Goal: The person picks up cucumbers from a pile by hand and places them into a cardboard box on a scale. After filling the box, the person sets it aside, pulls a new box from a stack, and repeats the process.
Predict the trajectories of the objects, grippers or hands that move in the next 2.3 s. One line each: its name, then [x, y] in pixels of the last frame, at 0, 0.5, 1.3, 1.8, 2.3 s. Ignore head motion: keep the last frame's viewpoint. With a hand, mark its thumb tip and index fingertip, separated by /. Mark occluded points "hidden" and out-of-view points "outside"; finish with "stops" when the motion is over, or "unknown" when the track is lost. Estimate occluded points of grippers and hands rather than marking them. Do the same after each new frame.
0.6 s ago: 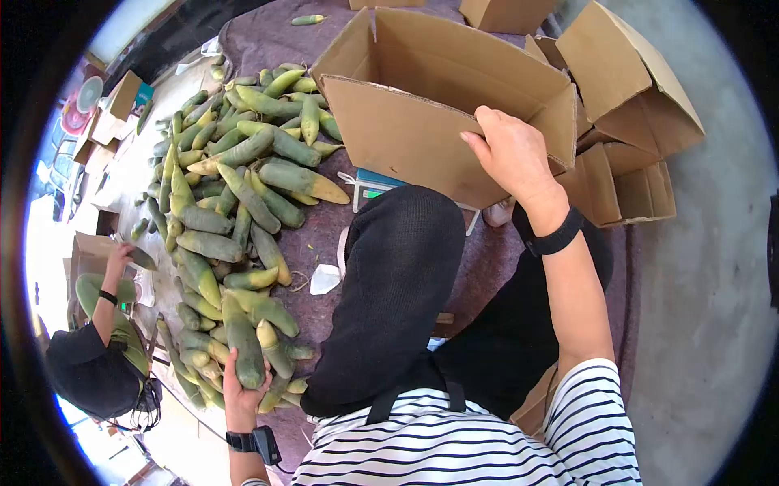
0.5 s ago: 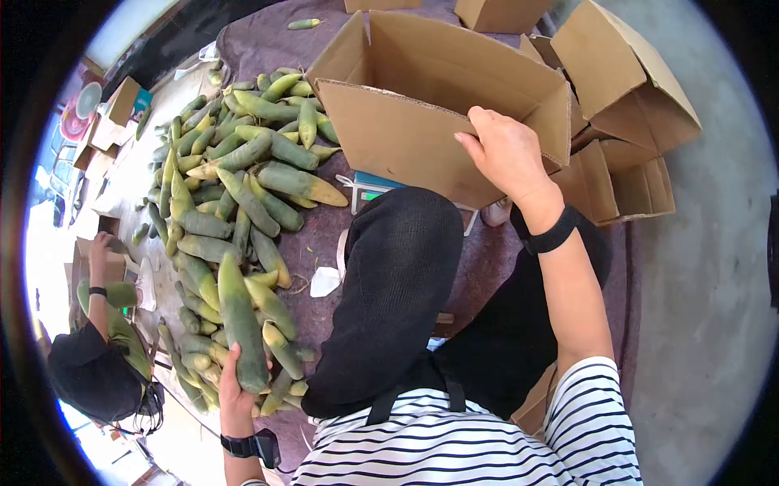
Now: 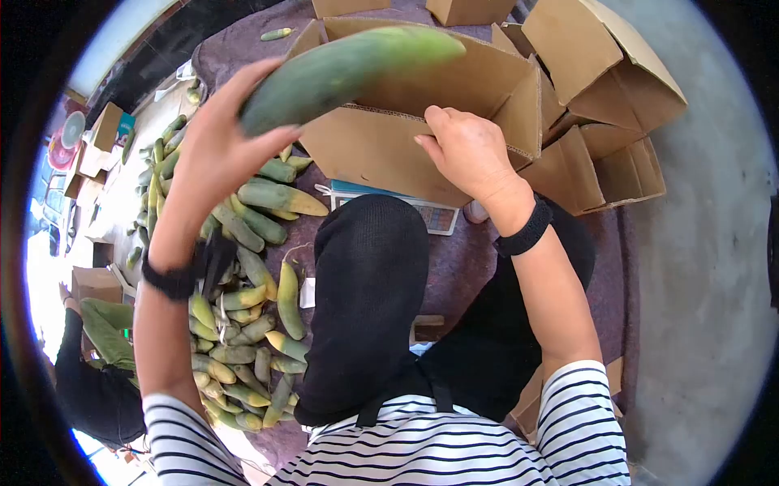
yellow-green cucumber with thin tail: [288, 299] [288, 299] [291, 298] [294, 282] [163, 152]
left hand: [289, 130]/[283, 61] [309, 74]/[322, 52] [294, 314]/[276, 309] [304, 308]/[295, 300] [230, 161]/[199, 143]
right hand: [425, 139]/[442, 131] [421, 139]/[438, 129] [411, 138]/[428, 122] [410, 137]/[428, 123] [416, 141]/[435, 129]

